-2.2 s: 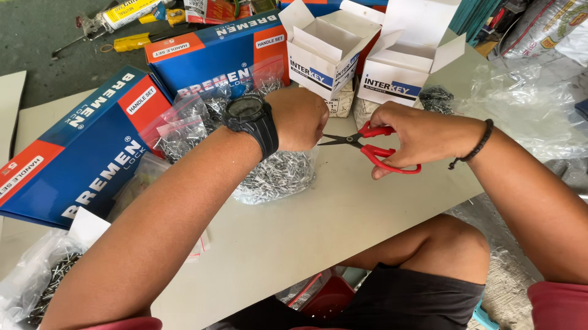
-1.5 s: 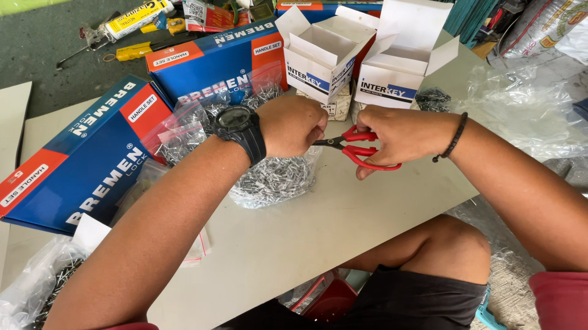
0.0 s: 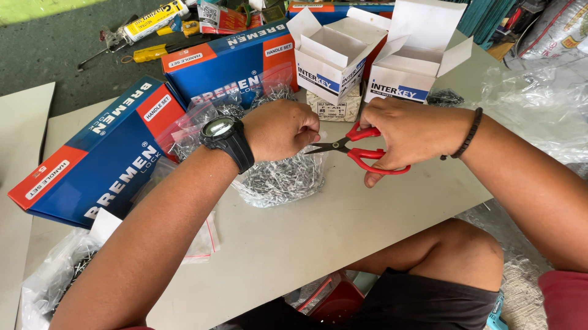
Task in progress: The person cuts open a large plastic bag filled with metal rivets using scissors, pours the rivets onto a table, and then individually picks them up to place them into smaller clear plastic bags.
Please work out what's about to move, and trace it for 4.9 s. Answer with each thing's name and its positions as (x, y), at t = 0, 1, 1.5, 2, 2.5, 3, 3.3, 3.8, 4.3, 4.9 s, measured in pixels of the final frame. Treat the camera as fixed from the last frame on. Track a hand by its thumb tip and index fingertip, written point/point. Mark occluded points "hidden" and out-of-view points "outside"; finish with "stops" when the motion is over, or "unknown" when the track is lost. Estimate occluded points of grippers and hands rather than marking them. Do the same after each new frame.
red-handled scissors: (356, 150) (344, 156) (318, 173) (297, 180) (311, 188) (300, 177) (325, 215) (373, 178) hidden hidden
large clear plastic bag: (280, 175) (281, 176) (274, 181) (269, 181) (276, 189) (275, 182) (267, 181) (280, 179) (275, 181) (264, 182)
pile of silver rivets: (280, 180) (281, 180) (274, 184) (269, 185) (274, 195) (275, 189) (271, 190) (283, 184) (277, 184) (265, 186)
left hand: (317, 136)/(315, 140) (313, 133)/(310, 137) (310, 125)/(308, 128) (309, 113)/(310, 114) (294, 172)/(275, 165) (272, 145)/(260, 149) (264, 129)/(247, 137) (268, 221)/(258, 196) (234, 190)/(241, 194) (249, 212)/(245, 216)
right hand: (370, 189)/(363, 133) (354, 195)/(357, 143) (331, 219)/(335, 149) (305, 228)/(318, 155) (316, 236)/(329, 168) (310, 225)/(317, 156) (353, 267)/(341, 190) (377, 211)/(383, 167) (316, 166)/(312, 142) (224, 160)/(241, 145)

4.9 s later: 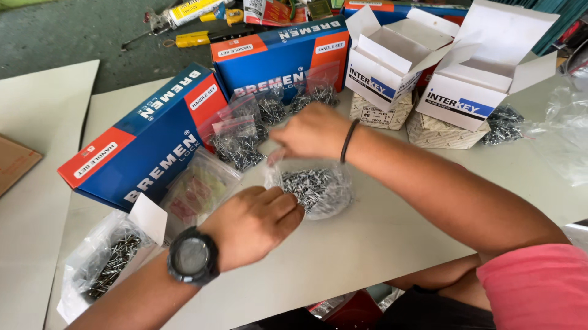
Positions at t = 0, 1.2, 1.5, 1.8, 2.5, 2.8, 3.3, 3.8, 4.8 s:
large clear plastic bag: (311, 186) (309, 180) (305, 180) (303, 180) (308, 161) (313, 140) (317, 147) (313, 144) (310, 131)
pile of silver rivets: (311, 190) (305, 177) (302, 181) (301, 182) (308, 167) (313, 134) (317, 153) (315, 150) (310, 148)
left hand: (295, 217)/(290, 220) (267, 196)/(246, 185) (251, 234)/(266, 199) (278, 240)/(265, 140) (289, 177)/(287, 151) (286, 138)/(284, 117) (279, 137)/(288, 130) (287, 113)/(286, 112) (268, 106)/(257, 110)
right hand: (267, 157)/(285, 143) (331, 192)/(301, 143) (322, 208)/(288, 145) (316, 186)/(298, 135) (338, 189)/(334, 150) (342, 138)/(329, 108) (357, 130)/(348, 103) (338, 111)/(331, 108) (350, 104)/(347, 90)

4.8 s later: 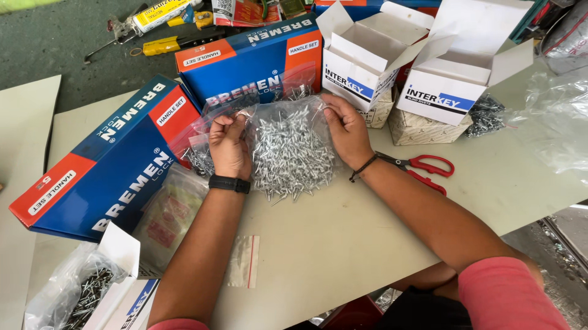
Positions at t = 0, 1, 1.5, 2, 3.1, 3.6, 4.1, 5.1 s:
large clear plastic bag: (288, 140) (291, 137) (276, 133) (279, 132) (283, 142) (287, 140) (290, 131) (338, 68)
pile of silver rivets: (290, 158) (294, 168) (286, 173) (289, 172) (292, 168) (296, 168) (297, 173) (312, 172)
left hand: (243, 117)/(232, 123) (258, 121)/(266, 122) (260, 121)/(265, 116) (262, 124)/(269, 119) (251, 122)/(261, 114) (231, 119)/(259, 110) (242, 113)/(275, 128) (281, 138)/(290, 130)
right hand: (328, 110)/(323, 94) (312, 129)/(324, 100) (285, 141)/(274, 129) (284, 140)/(279, 133) (301, 122)/(299, 116) (316, 101)/(310, 100) (325, 88)/(318, 88) (417, 9)/outside

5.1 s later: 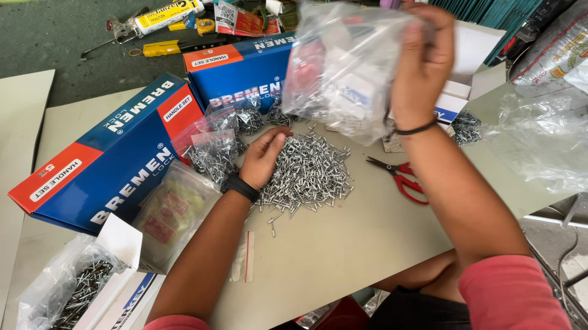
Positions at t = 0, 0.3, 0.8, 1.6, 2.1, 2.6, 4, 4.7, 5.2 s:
large clear plastic bag: (345, 72) (488, 91) (531, 139) (521, 103) (541, 122) (541, 122) hidden hidden hidden
small clear zip bag with red stripe: (243, 257) (243, 257) (243, 257) (243, 257) (243, 257) (243, 257) (303, 194) (296, 199) (293, 198)
left hand: (283, 137)/(291, 131) (312, 167)/(302, 131) (314, 146)/(305, 133) (297, 128)/(305, 111) (323, 150)/(321, 132) (41, 99)/(116, 42) (313, 231)/(284, 225) (293, 225)/(282, 226) (289, 223)/(280, 232)
right hand: (415, 25)/(413, 18) (578, 69)/(581, 70) (551, 153)/(568, 128) (574, 92)/(575, 103) (561, 122)/(579, 110) (254, 257)/(243, 212) (300, 222)/(311, 218) (299, 219)/(299, 219) (295, 224)/(300, 224)

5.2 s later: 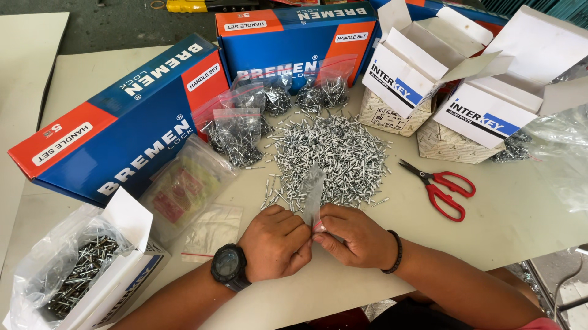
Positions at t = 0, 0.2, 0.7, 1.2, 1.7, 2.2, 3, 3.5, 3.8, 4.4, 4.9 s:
small clear zip bag with red stripe: (314, 202) (318, 207) (312, 202) (308, 201) (305, 203) (303, 205) (313, 214) (302, 211) (314, 234) (308, 257) (300, 240)
left hand: (310, 234)/(298, 243) (306, 234)/(295, 243) (305, 232)/(294, 241) (316, 235)/(299, 237) (306, 232)/(294, 242) (297, 218)/(285, 229) (329, 245)/(319, 227) (298, 210)/(295, 181) (327, 252)/(320, 201) (312, 262)/(323, 210) (325, 257)/(319, 194)
right hand: (316, 235)/(320, 235) (317, 234)/(324, 235) (316, 228)/(319, 229) (313, 232)/(329, 236) (315, 233)/(324, 234) (324, 211)/(331, 217) (317, 223)/(311, 211) (320, 224)/(314, 193) (311, 243)/(308, 225) (310, 252)/(312, 252) (329, 261)/(310, 254)

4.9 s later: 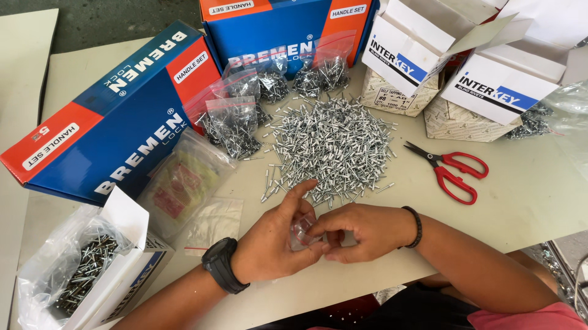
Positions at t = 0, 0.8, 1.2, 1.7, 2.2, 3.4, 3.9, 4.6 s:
small clear zip bag with red stripe: (303, 230) (303, 225) (260, 192) (267, 192) (295, 207) (289, 198) (285, 194) (276, 189)
left hand: (325, 248)/(317, 184) (321, 240)/(301, 177) (286, 209)/(273, 177) (278, 212)/(262, 174) (303, 221)/(295, 187) (298, 211)/(285, 178) (291, 203)/(284, 178) (293, 196)/(276, 174)
right hand: (331, 252)/(311, 245) (325, 235)/(314, 235) (316, 221)/(307, 201) (268, 224)/(270, 205) (317, 170)/(316, 162) (301, 196)/(300, 194) (329, 151)/(320, 137) (336, 148)/(333, 144)

